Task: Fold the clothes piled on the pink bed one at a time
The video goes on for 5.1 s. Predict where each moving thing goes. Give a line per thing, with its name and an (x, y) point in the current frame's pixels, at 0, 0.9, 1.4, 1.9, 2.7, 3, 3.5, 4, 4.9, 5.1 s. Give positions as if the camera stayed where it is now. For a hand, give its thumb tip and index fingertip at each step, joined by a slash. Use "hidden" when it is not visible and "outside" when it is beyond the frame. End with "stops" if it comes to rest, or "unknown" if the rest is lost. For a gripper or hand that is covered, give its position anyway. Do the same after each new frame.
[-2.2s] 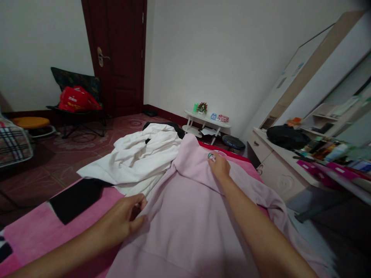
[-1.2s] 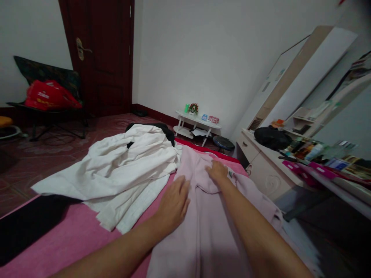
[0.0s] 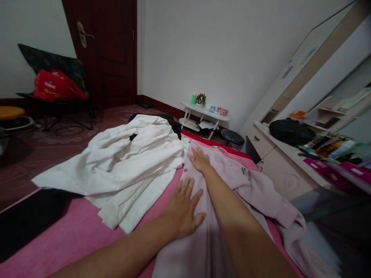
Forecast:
light pink sweatshirt with green logo: (214, 197) (220, 234) (228, 242) (225, 223) (226, 219) (231, 222) (228, 219) (229, 213) (227, 222) (222, 225)
left hand: (207, 216)/(204, 191) (200, 257)/(203, 226) outside (211, 201)/(211, 189) (212, 198)/(210, 182) (192, 172)/(193, 164) (197, 166)/(197, 157) (201, 156)/(206, 147) (216, 215)/(214, 192) (219, 228)/(218, 202)
right hand: (189, 156)/(192, 150) (203, 205)/(200, 190) (221, 204)/(214, 198) (219, 206)/(213, 199) (276, 181)/(274, 178) (226, 245)/(222, 240) outside/(180, 249) (191, 266)/(178, 247) (213, 252)/(201, 241) (295, 233)/(286, 218)

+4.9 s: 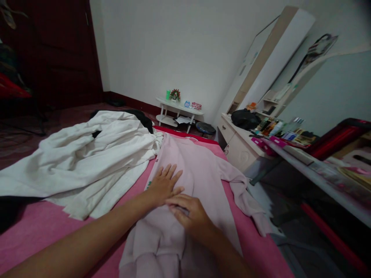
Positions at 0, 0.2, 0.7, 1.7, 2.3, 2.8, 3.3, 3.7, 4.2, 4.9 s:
light pink sweatshirt with green logo: (188, 189) (187, 193) (188, 192) (183, 195) (176, 190) (174, 186) (175, 194) (172, 202) (171, 203) (168, 201)
left hand: (182, 188)/(182, 172) (184, 195)/(184, 178) (182, 194)/(184, 178) (170, 164)/(177, 158) (133, 152)/(142, 135) (169, 177)/(175, 166) (169, 179)/(173, 168) (158, 191)/(165, 187) (150, 185)/(149, 185) (157, 180)/(156, 177)
right hand: (173, 208)/(164, 203) (233, 185)/(229, 178) (256, 184)/(258, 184) (227, 238)/(224, 216) (214, 183)/(210, 180) (184, 157)/(185, 153) (189, 179)/(191, 168) (195, 201)/(188, 193) outside/(141, 262) (194, 218)/(190, 212)

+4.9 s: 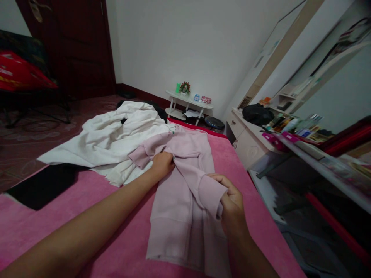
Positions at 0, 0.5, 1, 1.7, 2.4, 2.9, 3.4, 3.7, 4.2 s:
light pink sweatshirt with green logo: (185, 179) (188, 180) (187, 181) (183, 177) (190, 174) (189, 168) (189, 162) (187, 165) (187, 170)
left hand: (173, 163)/(172, 161) (168, 153)/(170, 152) (187, 196)/(193, 192) (143, 132)/(140, 134) (205, 192)/(206, 174) (194, 178)/(198, 167) (196, 178)/(197, 168) (193, 176)/(194, 175) (192, 173)/(191, 176)
right hand: (210, 188)/(207, 184) (179, 243)/(166, 228) (209, 219)/(206, 223) (192, 165)/(196, 156) (210, 160)/(211, 154) (206, 134)/(206, 136) unknown

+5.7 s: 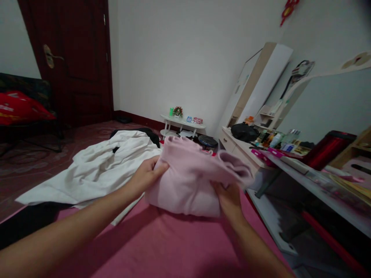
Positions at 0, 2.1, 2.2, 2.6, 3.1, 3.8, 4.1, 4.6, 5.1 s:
light pink sweatshirt with green logo: (188, 179) (195, 173) (195, 173) (207, 146) (210, 152) (214, 158) stops
left hand: (170, 165)/(171, 166) (187, 187)/(183, 175) (187, 187)/(183, 175) (185, 179)/(184, 172) (187, 182)/(185, 174) (185, 186)/(188, 187) (186, 193)/(189, 189) (187, 198)/(190, 189) (188, 197)/(190, 189)
right hand: (212, 178)/(211, 170) (205, 180)/(206, 176) (205, 180)/(205, 175) (217, 144)/(220, 137) unknown

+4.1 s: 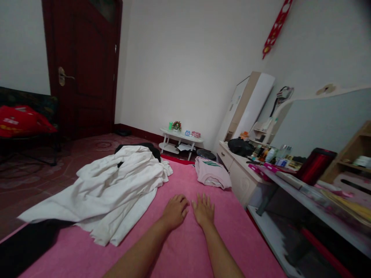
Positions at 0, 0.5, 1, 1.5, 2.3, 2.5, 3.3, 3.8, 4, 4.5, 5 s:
white long-sleeved shirt: (110, 184) (110, 184) (110, 184) (110, 184) (110, 184) (110, 184) (128, 174) (194, 243) (184, 241) (181, 240) (201, 219)
left hand: (188, 210)/(190, 205) (189, 215)/(191, 205) (190, 214)/(191, 205) (190, 213)/(191, 205) (188, 225)/(191, 210) (163, 214)/(170, 210) (130, 178)/(131, 179) (216, 220)/(218, 209) (169, 197)/(172, 187) (153, 198)/(160, 187) (161, 202)/(163, 189)
right hand: (194, 201)/(199, 194) (198, 205)/(197, 199) (199, 204)/(197, 199) (199, 204)/(197, 201) stops

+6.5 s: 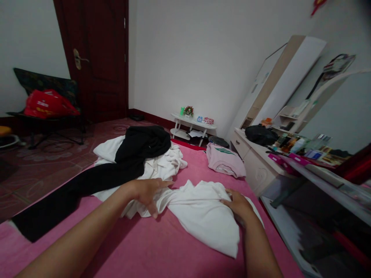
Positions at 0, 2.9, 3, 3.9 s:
white long-sleeved shirt: (200, 210) (193, 179) stops
left hand: (153, 215)/(172, 183) (159, 165)/(163, 163) (168, 175)/(170, 175) (160, 208)/(166, 205)

